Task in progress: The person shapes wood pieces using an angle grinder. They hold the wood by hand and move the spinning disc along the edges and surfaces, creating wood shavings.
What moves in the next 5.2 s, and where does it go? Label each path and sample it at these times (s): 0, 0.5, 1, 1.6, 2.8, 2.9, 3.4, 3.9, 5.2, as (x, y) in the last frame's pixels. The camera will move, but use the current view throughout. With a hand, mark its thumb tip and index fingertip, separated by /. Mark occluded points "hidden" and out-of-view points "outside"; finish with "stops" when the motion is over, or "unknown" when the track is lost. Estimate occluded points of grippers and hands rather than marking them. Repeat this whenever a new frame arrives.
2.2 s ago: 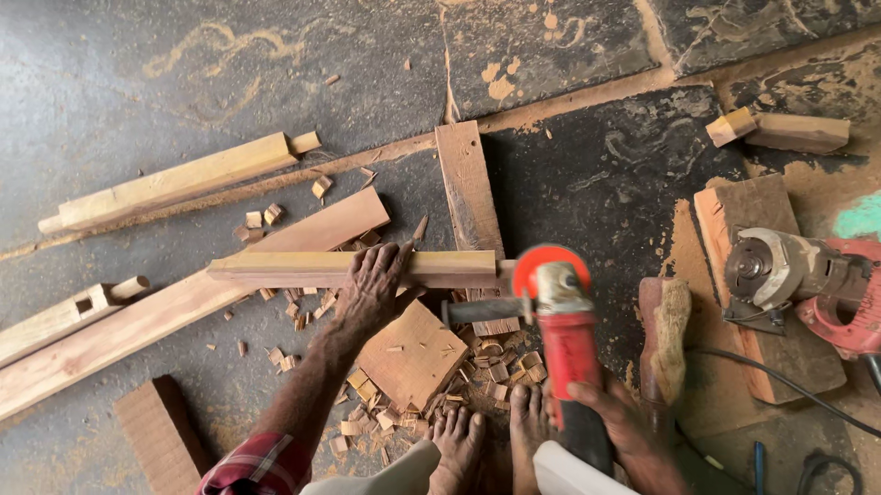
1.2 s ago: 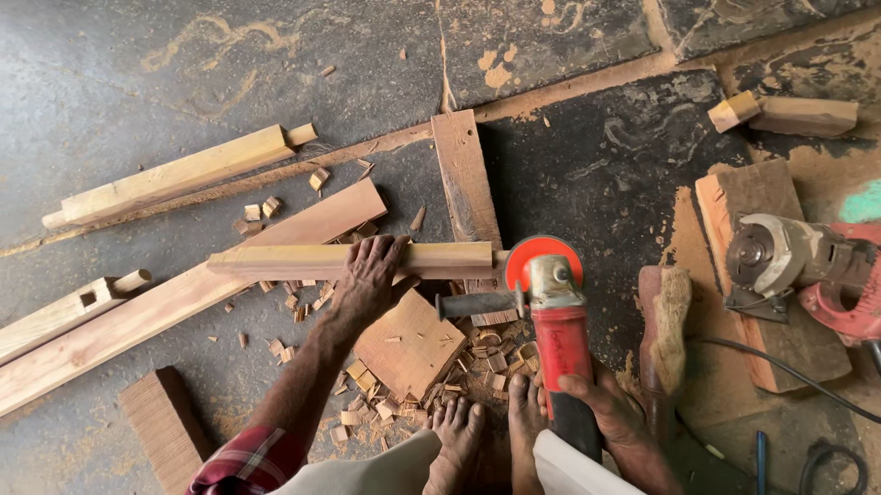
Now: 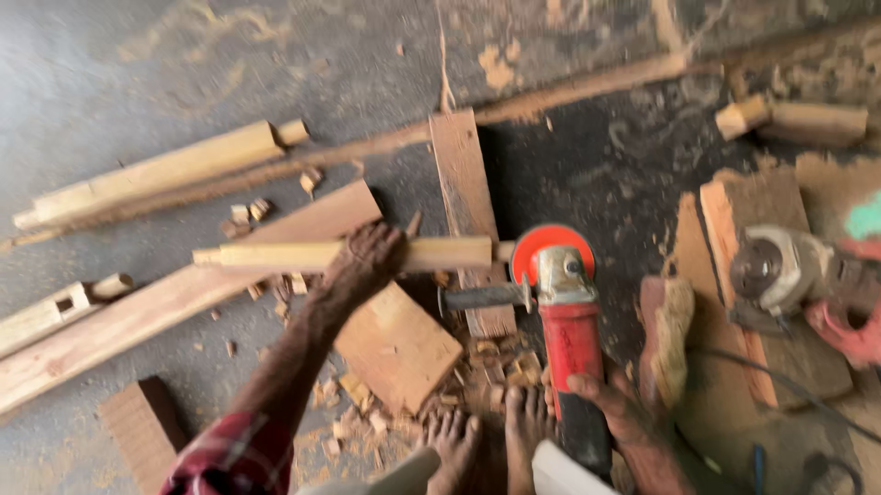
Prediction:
red angle grinder with orange disc: (571, 331) (552, 312) (555, 325) (560, 333) (551, 330) (563, 338) (548, 330) (585, 346) (622, 314)
left hand: (400, 262)/(396, 234) (402, 268)/(395, 234) (390, 265)/(394, 229) (394, 264)/(396, 231) (396, 262)/(398, 230) (398, 261)/(398, 230) (397, 276)/(393, 236) (403, 281)/(394, 239) (434, 299)/(428, 257)
right hand: (577, 375)/(556, 363) (557, 356)/(541, 334) (561, 370)/(542, 353) (562, 378)/(548, 355) (557, 375)/(542, 352) (569, 381)/(550, 360) (554, 375)/(535, 358) (591, 393)/(572, 375) (618, 359)/(593, 338)

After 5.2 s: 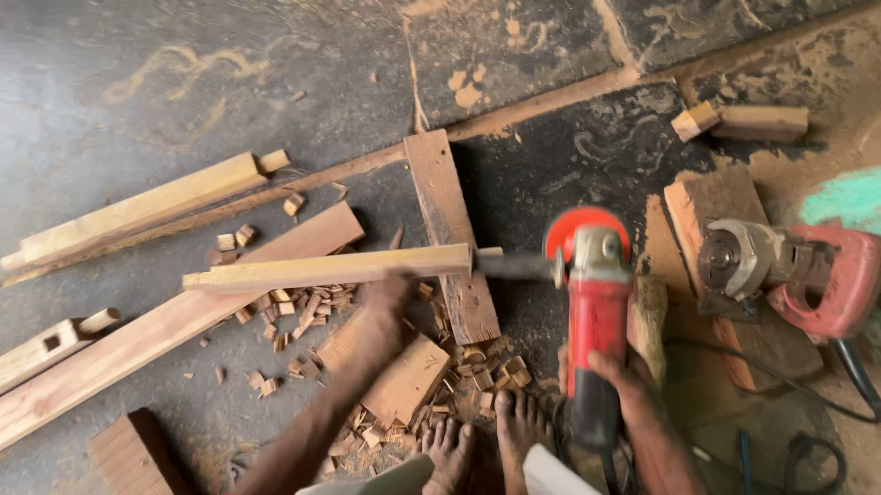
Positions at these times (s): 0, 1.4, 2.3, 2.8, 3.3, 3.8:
red angle grinder with orange disc: (597, 313) (567, 271) (563, 254) (587, 274) (545, 307) (559, 305)
left hand: (421, 311)/(413, 271) (566, 400)/(526, 340) (569, 376)/(550, 331) (385, 287)/(382, 231) (372, 272)/(374, 229) (376, 272)/(376, 230)
right hand: (595, 355)/(574, 339) (608, 363)/(583, 328) (560, 283)/(535, 271) (593, 302)/(563, 282) (549, 331)/(529, 338) (560, 332)/(542, 329)

